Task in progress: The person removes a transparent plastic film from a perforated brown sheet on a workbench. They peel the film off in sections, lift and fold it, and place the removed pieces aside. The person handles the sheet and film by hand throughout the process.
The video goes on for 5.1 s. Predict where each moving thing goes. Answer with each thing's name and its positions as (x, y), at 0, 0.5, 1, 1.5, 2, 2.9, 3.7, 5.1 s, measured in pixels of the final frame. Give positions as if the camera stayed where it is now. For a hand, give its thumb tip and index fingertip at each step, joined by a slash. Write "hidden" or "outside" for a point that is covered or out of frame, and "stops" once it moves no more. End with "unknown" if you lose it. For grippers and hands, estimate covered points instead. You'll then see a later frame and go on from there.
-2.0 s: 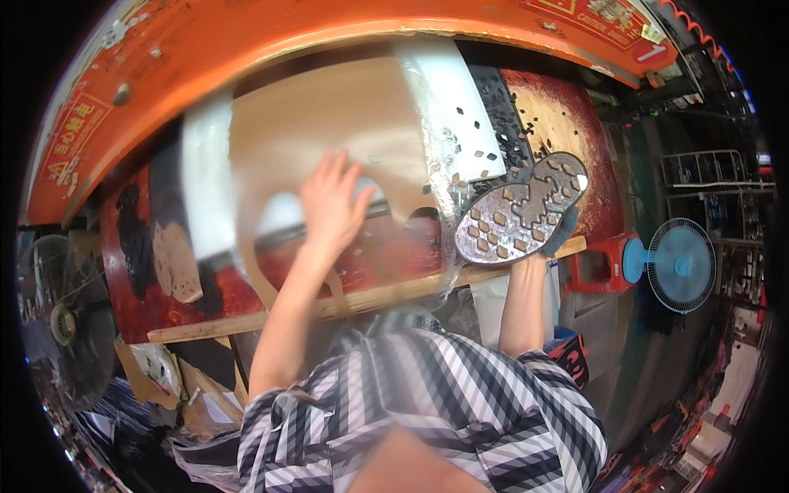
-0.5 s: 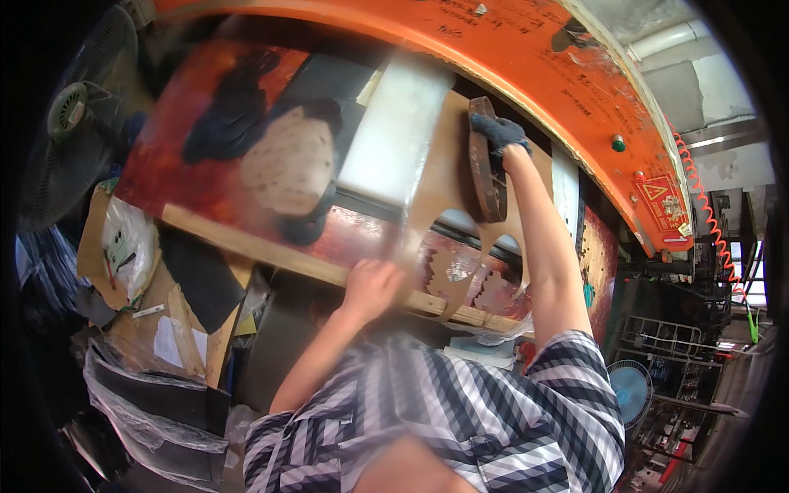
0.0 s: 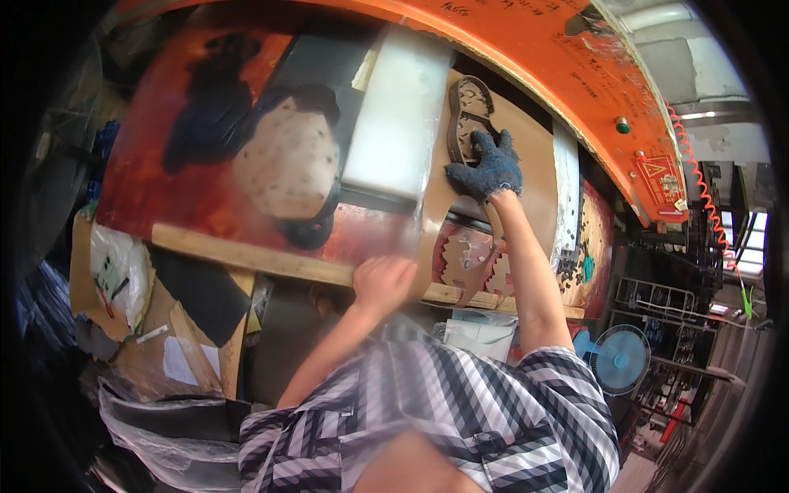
sole-shaped metal cutting die: (472, 129) (470, 124) (473, 122) (465, 104) (465, 104) (465, 104) (465, 104) (472, 141)
large brown sheet with cutouts: (493, 185) (493, 185) (493, 185) (499, 152) (483, 145) (483, 145) (483, 145) (476, 189)
red sliding press table with wooden edge: (370, 228) (371, 227) (374, 227) (384, 180) (426, 154) (421, 128) (372, 189) (383, 254)
left hand: (413, 264)/(405, 266) (407, 261)/(401, 265) (414, 253)/(411, 251) (418, 189)/(417, 185) (429, 153)/(414, 140) (429, 127)/(412, 119) (416, 223)/(398, 222) (472, 145)/(467, 122)
right hand: (452, 172)/(480, 134) (440, 140)/(463, 131) (449, 135)/(466, 125) (531, 152)/(522, 156) (603, 131)/(594, 129) (499, 161)/(503, 160) (508, 191)/(527, 181) (500, 144)/(491, 135)

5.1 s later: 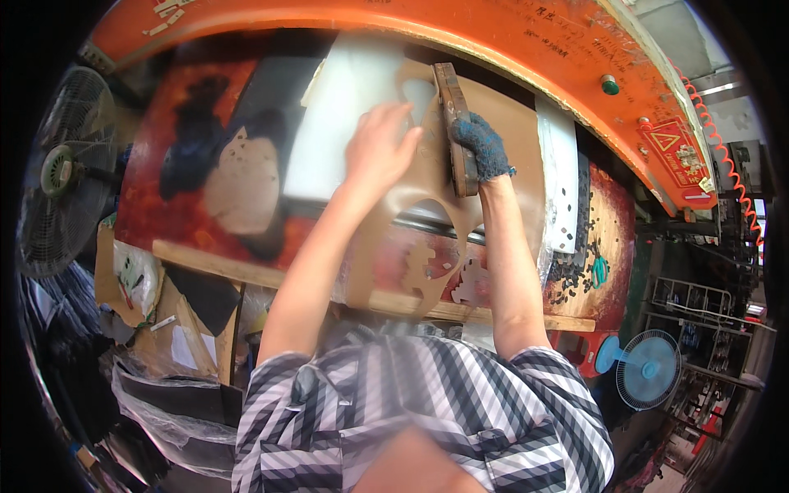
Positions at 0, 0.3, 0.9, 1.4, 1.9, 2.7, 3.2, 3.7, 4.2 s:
sole-shaped metal cutting die: (455, 129) (460, 130) (488, 143) (474, 139) (471, 134) (464, 106) (468, 98) hidden hidden
large brown sheet with cutouts: (450, 179) (431, 172) (440, 169) (438, 168) (424, 146) stops
red sliding press table with wooden edge: (382, 253) (382, 253) (382, 253) (382, 253) (382, 253) (382, 253) (372, 222) (408, 170) (419, 140)
left hand: (415, 130)/(408, 106) (394, 143)/(383, 143) (385, 137)/(378, 136) (389, 134)/(380, 132) (369, 253)/(350, 219) (323, 261)/(315, 245) (331, 220)/(325, 204) (343, 169)/(320, 145) (359, 108)/(336, 98)
right hand: (460, 125)/(452, 117) (482, 121)/(467, 112) (483, 139)/(487, 132) (455, 169)/(476, 145) (449, 167)/(472, 143) (438, 126)/(463, 108) (474, 81)/(483, 77) (606, 107)/(595, 115) (512, 161)/(526, 155)

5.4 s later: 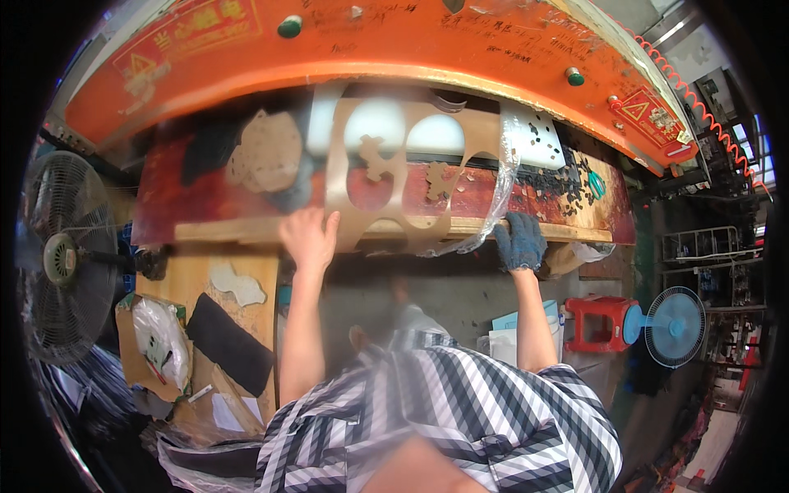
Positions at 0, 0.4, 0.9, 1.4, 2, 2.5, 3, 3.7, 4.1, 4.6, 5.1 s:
sole-shaped metal cutting die: (450, 99) (450, 99) (438, 143) (482, 179) (511, 182) (520, 188) (555, 236) (544, 244) (555, 225) (510, 199) (516, 211)
large brown sheet with cutouts: (407, 136) (407, 136) (407, 136) (433, 191) (410, 206) (404, 198) (410, 205) (410, 205) (410, 205) (410, 205) (410, 213)
red sliding press table with wooden edge: (382, 191) (376, 244) (384, 274) (403, 290) stops
perforated brown sole cutout: (393, 156) (393, 156) (393, 156) (393, 156) (393, 156) (393, 156) (393, 156) (363, 178) (243, 255) (258, 254) (258, 254)
left hand: (337, 215)/(321, 214) (347, 278)/(331, 276) (347, 318)/(334, 320) (401, 285)/(373, 235) (388, 260)/(394, 225) (382, 264)/(387, 230) (519, 219)/(503, 179) (333, 174)/(331, 160) (289, 201)/(278, 184) (418, 186)/(408, 169) (392, 232)/(393, 236)
right hand: (498, 228)/(510, 216) (504, 217)/(525, 201) (421, 163)/(455, 132) (484, 166)/(471, 161) (548, 164)/(508, 146) (556, 194)/(518, 167) (572, 239)/(554, 218) (564, 252)/(549, 227) (574, 231)/(564, 215) (492, 235)/(509, 200) (444, 254)/(442, 214)

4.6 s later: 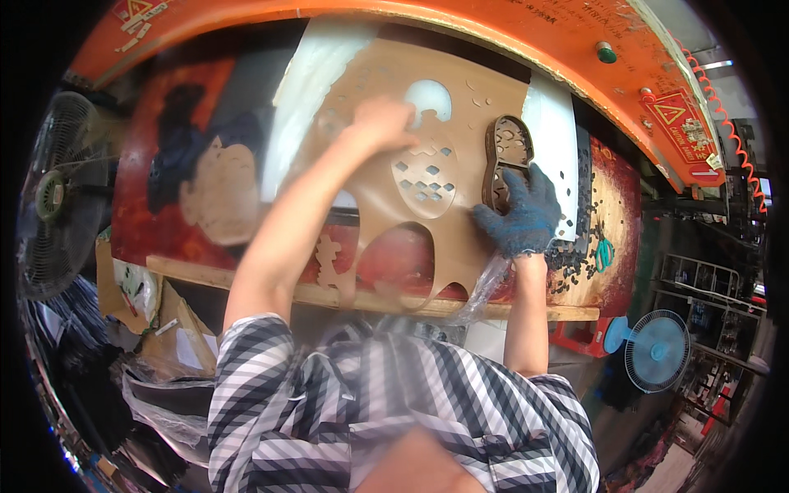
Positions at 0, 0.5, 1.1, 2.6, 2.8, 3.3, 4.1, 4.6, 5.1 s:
sole-shaped metal cutting die: (509, 173) (514, 187) (514, 187) (514, 187) (514, 187) (514, 187) (538, 177) (583, 181) (615, 200)
large brown sheet with cutouts: (401, 166) (400, 172) (402, 164) (391, 164) (394, 169) (394, 163) (437, 157) (439, 156) (442, 152)
perforated brown sole cutout: (423, 173) (428, 170) (434, 158) (430, 157) (436, 170) (358, 166) (250, 172) stops
left hand: (410, 142)/(403, 123) (365, 184)/(368, 190) (355, 198)/(358, 189) (421, 132)/(420, 137) (423, 140)/(426, 129) (470, 259)/(494, 249) (372, 117)/(368, 100) (503, 125)/(496, 96) (521, 125)/(515, 103)
right hand: (483, 210)/(509, 174) (424, 221)/(429, 176) (436, 217)/(439, 181) (430, 180)/(433, 168) (453, 131)/(446, 119) (430, 116)/(433, 107) (518, 157)/(544, 134) (586, 191)/(578, 167) (613, 219)/(613, 187)

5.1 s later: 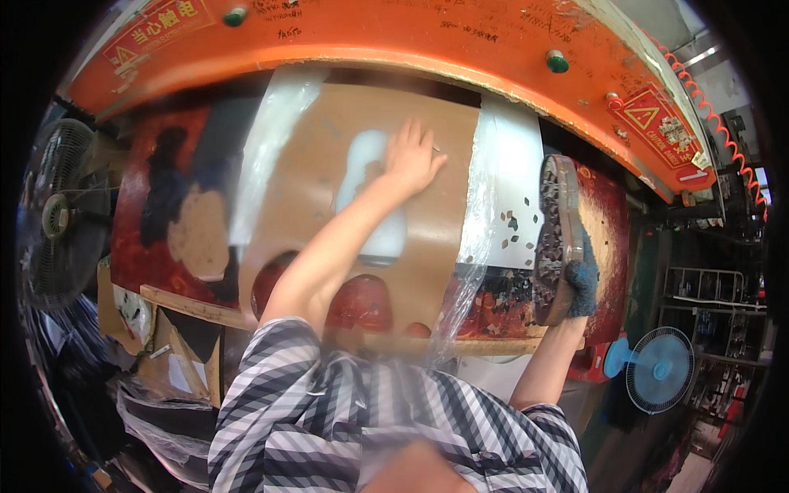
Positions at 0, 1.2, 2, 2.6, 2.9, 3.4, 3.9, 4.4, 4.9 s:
sole-shaped metal cutting die: (557, 240) (413, 154) (412, 158) (336, 127) (336, 127) (336, 127) hidden hidden hidden
large brown sheet with cutouts: (364, 203) (353, 207) (352, 201) (296, 212) (303, 209) (319, 171) (295, 150) stops
transparent plastic film: (471, 253) (471, 253) (471, 253) (204, 217) (218, 210) (219, 161) (376, 140) stops
red sliding press table with wooden edge: (364, 298) (364, 298) (364, 298) (364, 298) (334, 287) (341, 236) (349, 163) (358, 155) (355, 156)
left hand: (451, 161)/(444, 136) (286, 252)/(272, 236) (266, 153)/(271, 164) (258, 319)/(255, 311) (280, 304)/(279, 297) (279, 246)/(271, 232) (265, 201)/(252, 174) (268, 172)/(257, 147) (266, 173)/(253, 148)
right hand: (564, 260)/(571, 218) (405, 154)/(436, 139) (408, 201)/(445, 172) (382, 194)/(412, 169) (408, 218)/(414, 208) (416, 150)/(423, 146) (530, 87)/(516, 95) (531, 101)/(525, 103) (435, 194)/(438, 195)

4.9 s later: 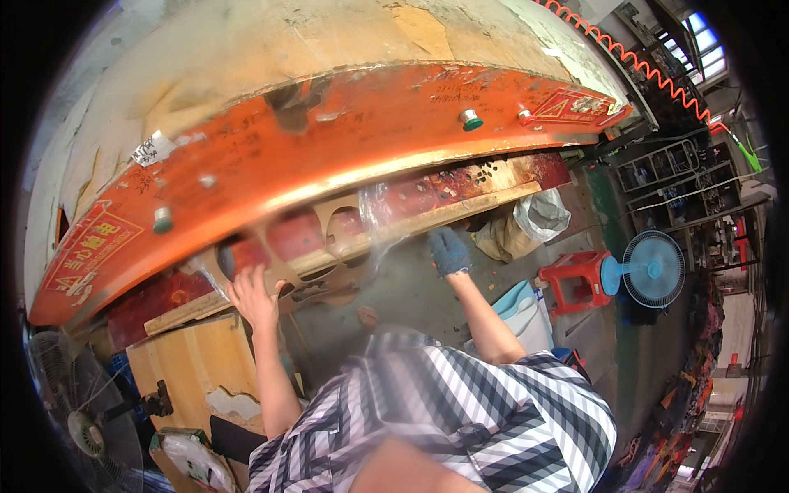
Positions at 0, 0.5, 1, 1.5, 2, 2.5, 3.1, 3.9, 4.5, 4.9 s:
sole-shaped metal cutting die: hidden hidden hidden (310, 229) (317, 263) (377, 293) (453, 280) (471, 258) (469, 289) (469, 289)
large brown sheet with cutouts: (290, 246) (290, 246) (290, 246) (290, 246) (290, 246) (328, 297) (344, 321) (344, 321) (317, 323) (329, 321)
red sliding press table with wooden edge: (339, 228) (332, 223) (314, 249) (316, 320) (325, 351) (363, 348) stops
perforated brown sole cutout: hidden hidden hidden hidden hidden hidden (414, 272) (352, 298) (377, 319) (427, 428)
left hand: (282, 281)/(260, 265) (282, 278)/(263, 263) (306, 304)/(280, 288) (321, 357)/(311, 364) (330, 389)/(326, 393) (337, 386)/(310, 371) (334, 297)/(293, 257) (342, 299)/(343, 281) (367, 331)/(364, 311) (400, 404)/(401, 388)
right hand: (431, 237)/(430, 235) (402, 267)/(401, 258) (405, 253)/(405, 250) (338, 227)/(352, 196) (316, 257)/(324, 203) (386, 259)/(368, 239) (473, 245)/(447, 220) (470, 245)/(477, 224) (374, 245)/(370, 232) (378, 222)/(373, 216)

